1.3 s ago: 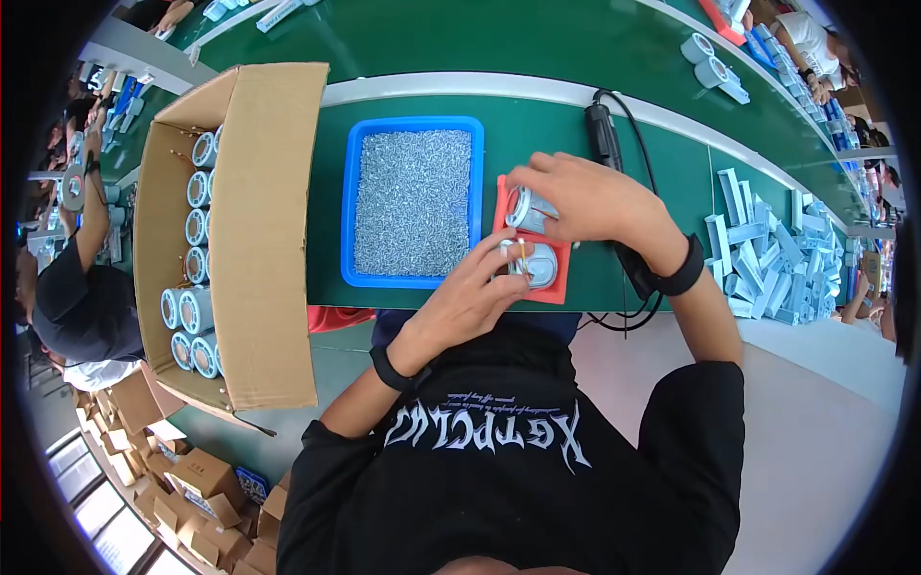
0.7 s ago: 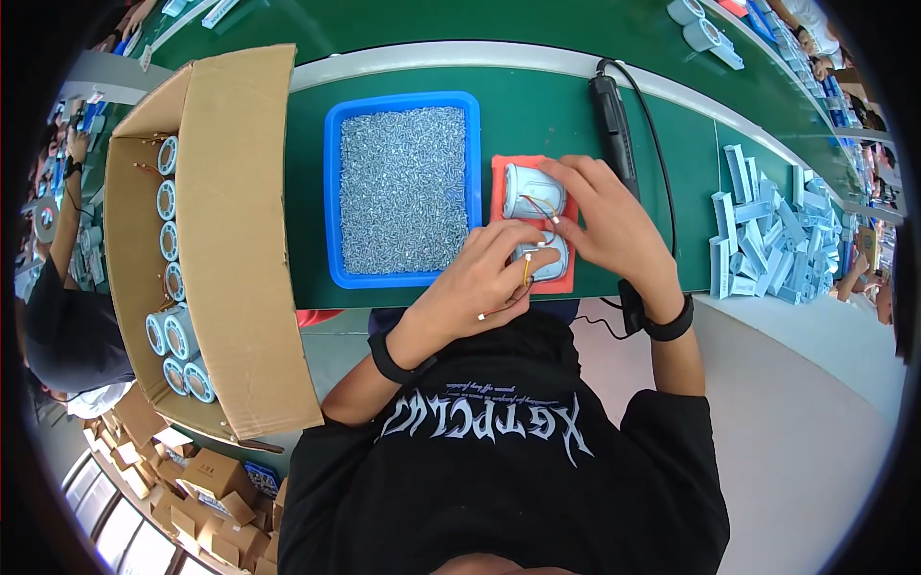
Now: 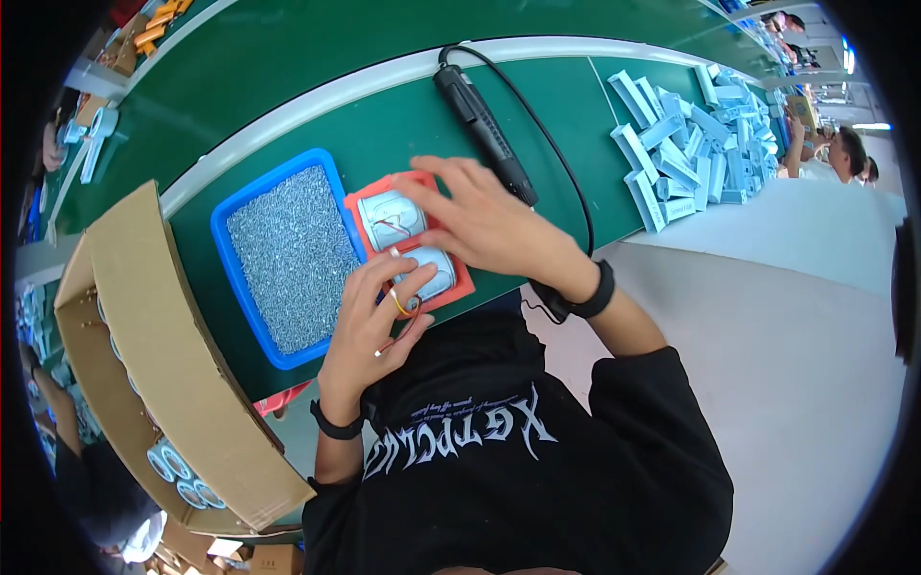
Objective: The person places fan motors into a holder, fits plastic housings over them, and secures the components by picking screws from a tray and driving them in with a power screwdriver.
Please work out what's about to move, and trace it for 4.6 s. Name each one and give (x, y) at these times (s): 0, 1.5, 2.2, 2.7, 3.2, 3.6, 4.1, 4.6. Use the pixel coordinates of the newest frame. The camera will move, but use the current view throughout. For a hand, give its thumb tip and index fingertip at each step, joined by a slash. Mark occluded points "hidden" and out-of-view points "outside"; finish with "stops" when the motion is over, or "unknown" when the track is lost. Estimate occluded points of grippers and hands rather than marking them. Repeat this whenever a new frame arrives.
light blue cylindrical fan motor: (427, 272) (412, 264) (412, 264) (414, 276) stops
light blue plastic handle housing: hidden (531, 228) (466, 315) (436, 319) (415, 309) (414, 302) (416, 313) (430, 304)
left hand: (420, 316)/(432, 280) (427, 284)/(440, 270) (436, 297)/(433, 284) (421, 299)/(399, 267) (426, 298)/(402, 255) (426, 302)/(410, 256) (433, 300)/(411, 260) (416, 308)/(399, 264)
right hand: (430, 225)/(404, 177) (596, 216)/(536, 198) (451, 332)/(462, 265) (441, 312)/(424, 280) (445, 294)/(422, 269) (450, 287)/(423, 264) (452, 299)/(427, 272) (557, 164)/(565, 127)

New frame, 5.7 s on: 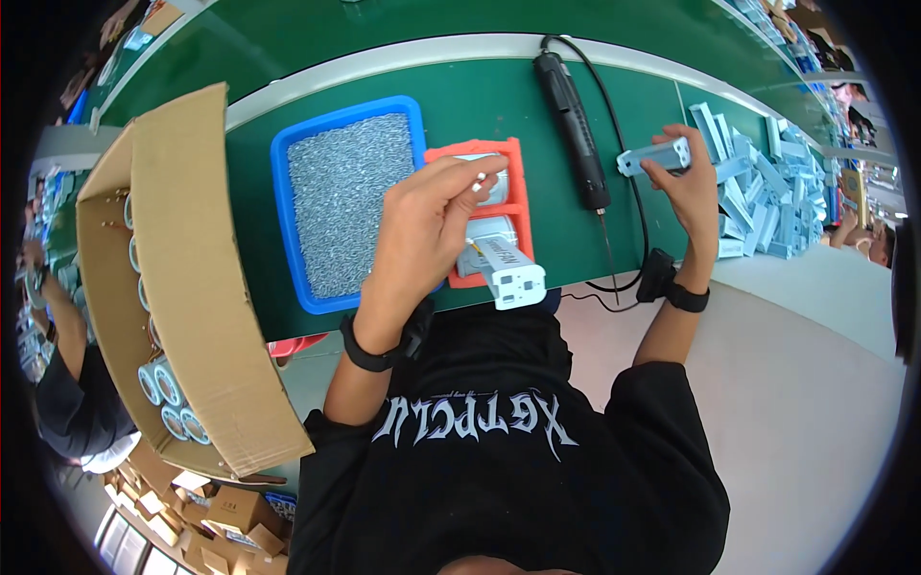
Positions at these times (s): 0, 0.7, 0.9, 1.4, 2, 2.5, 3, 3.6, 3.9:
light blue cylindrical fan motor: (484, 178) (484, 178) (484, 178) (484, 178) (484, 178) (471, 178) (469, 178) (465, 184) (470, 177)
light blue plastic handle housing: (653, 157) (548, 235) (546, 220) (541, 212) (544, 228) (486, 166) (465, 169) (448, 181) (491, 166)
left hand: (485, 187)/(498, 171) (497, 187)/(505, 169) (497, 198)/(506, 180) (494, 194)/(494, 188) (487, 194)/(503, 177) (474, 204)/(456, 153) (481, 206)/(461, 152) (470, 202)/(462, 152) (479, 203)/(462, 149)
right hand: (646, 157)/(661, 133) (522, 252)/(549, 186) (514, 234)/(532, 172) (515, 235)/(529, 176) (516, 243)/(527, 189) (483, 196)/(480, 151) (486, 192)/(487, 156) (479, 201)/(477, 162) (493, 196)/(491, 158)

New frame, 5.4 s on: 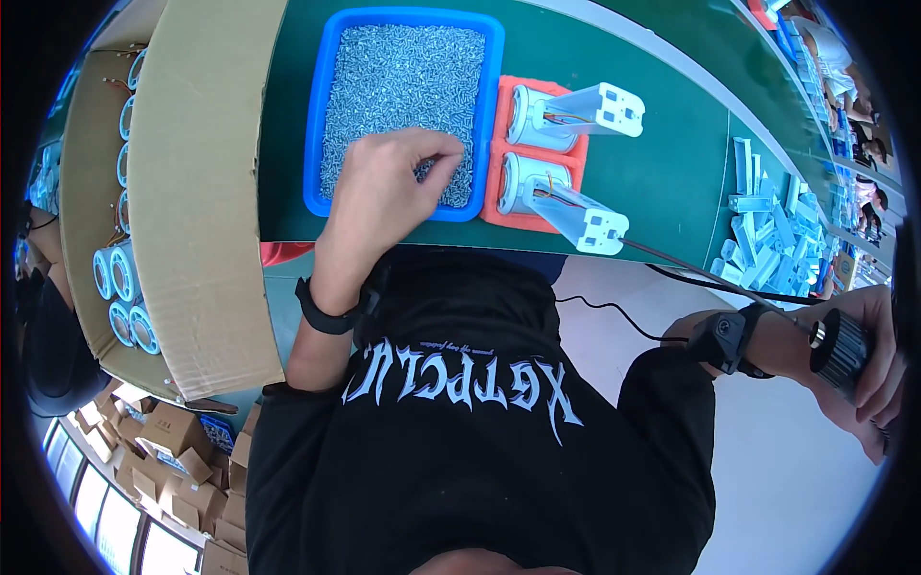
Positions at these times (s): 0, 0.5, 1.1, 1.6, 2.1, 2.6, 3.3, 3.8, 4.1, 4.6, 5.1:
black power screwdriver: (852, 359) (841, 286) (827, 270) (816, 272) (797, 277) (765, 284) (754, 273) (757, 281) (762, 281) (810, 313) (804, 297)
left hand: (451, 159)/(456, 148) (519, 199)/(524, 190) (548, 201)/(559, 192) (547, 200)/(563, 195) (467, 162)/(474, 146) (444, 167)/(451, 160) (501, 182)/(515, 173) (535, 194)/(544, 187) (533, 196)/(538, 184) (526, 198)/(531, 185) (530, 209)/(538, 198)

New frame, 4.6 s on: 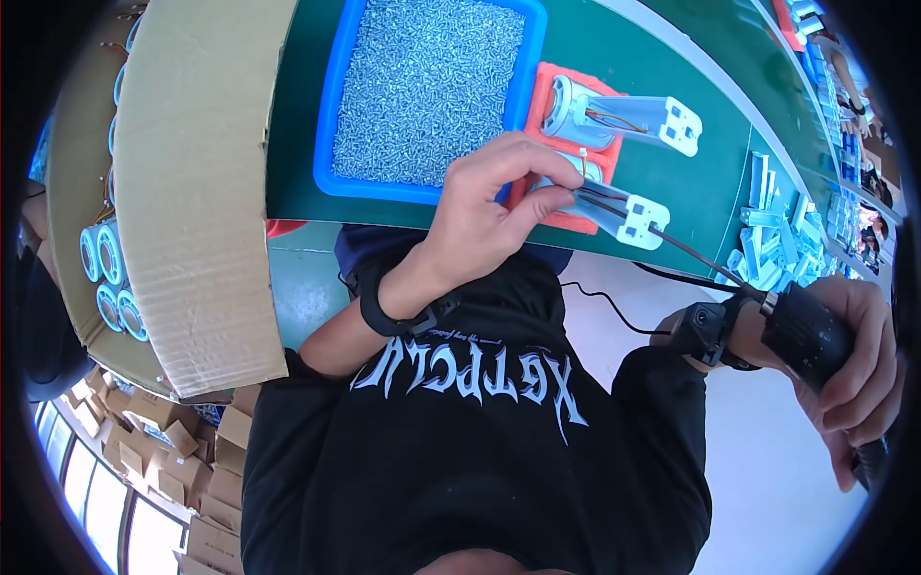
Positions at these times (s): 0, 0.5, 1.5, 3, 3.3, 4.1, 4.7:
black power screwdriver: (825, 354) (821, 337) (791, 326) (810, 327) (789, 336) (782, 348) (827, 397)
left hand: (559, 193)/(567, 181) (566, 207)/(579, 198) (524, 161)/(535, 150) (560, 202)/(574, 189) (472, 159)/(485, 148) (545, 179)/(556, 162) (563, 190)/(571, 174)

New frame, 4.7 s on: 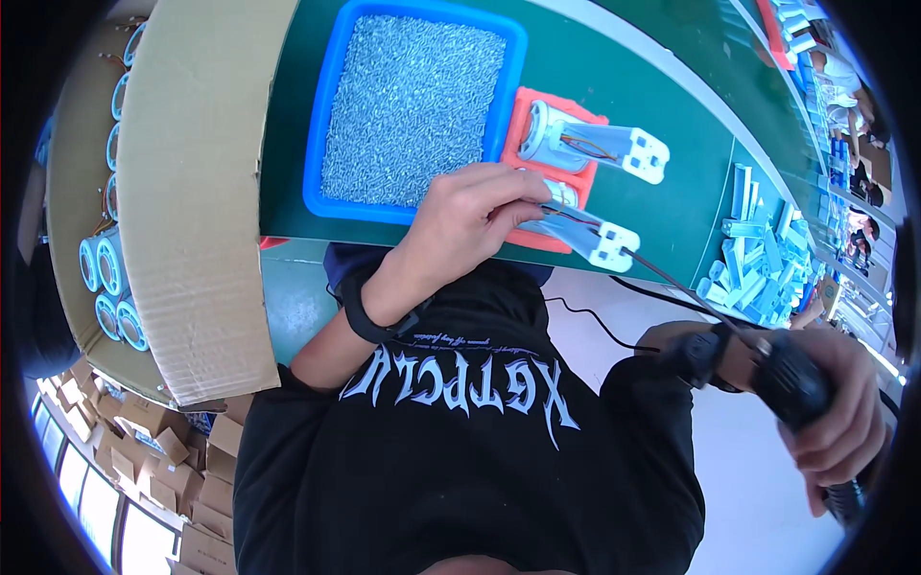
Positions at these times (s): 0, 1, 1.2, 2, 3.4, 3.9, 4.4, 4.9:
black power screwdriver: (803, 402) (845, 285) (844, 278) (821, 258) (810, 266) (844, 276) (836, 277) (812, 256)
left hand: (535, 208)/(542, 194) (569, 156)/(592, 141) (569, 159)/(590, 146) (453, 151)/(456, 146) (547, 144)/(562, 133) (561, 153)/(574, 143) (570, 155)/(587, 147) (460, 168)/(460, 163)

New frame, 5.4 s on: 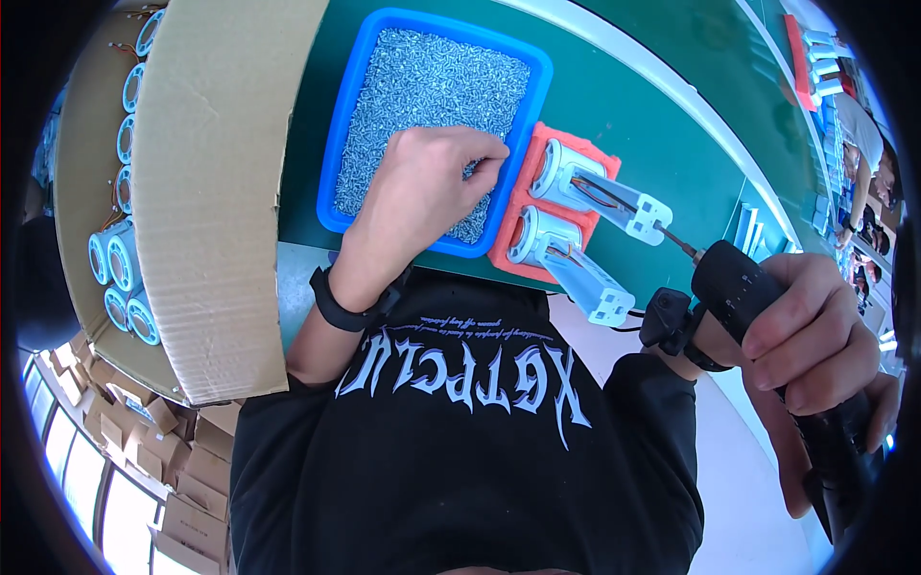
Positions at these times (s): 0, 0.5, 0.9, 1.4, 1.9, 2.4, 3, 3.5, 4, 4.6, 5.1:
light blue plastic handle housing: (590, 283) (590, 283) (590, 283) (590, 283) (590, 283) (590, 283) (590, 283) (590, 283) (590, 283) (539, 195) hidden
light blue plastic handle housing: (623, 207) (623, 207) (623, 207) (623, 207) (623, 207) (623, 207) (618, 214) (613, 218) (625, 208) (565, 154) hidden
black power screwdriver: (780, 342) (783, 334) (790, 312) (793, 326) (813, 346) (785, 353) (779, 345) (764, 348) (845, 384) (607, 181) (645, 179)
left hand: (493, 159)/(493, 154) (565, 180)/(566, 174) (564, 178)/(562, 168) (560, 175)/(565, 171) (565, 196)/(579, 190) (560, 202)/(585, 166) (565, 210)/(583, 174) (565, 210)/(580, 175) (563, 208)/(579, 167) (532, 244)/(540, 198) unknown
right hand: (760, 500)/(866, 449) (772, 486)/(874, 423) (793, 489)/(867, 404) (792, 482)/(860, 419) (828, 480)/(868, 420) (786, 499)/(838, 451) (792, 476)/(857, 435) (780, 493)/(824, 451) (879, 418)/(876, 393) (573, 187)/(592, 163) (629, 178)/(640, 157)

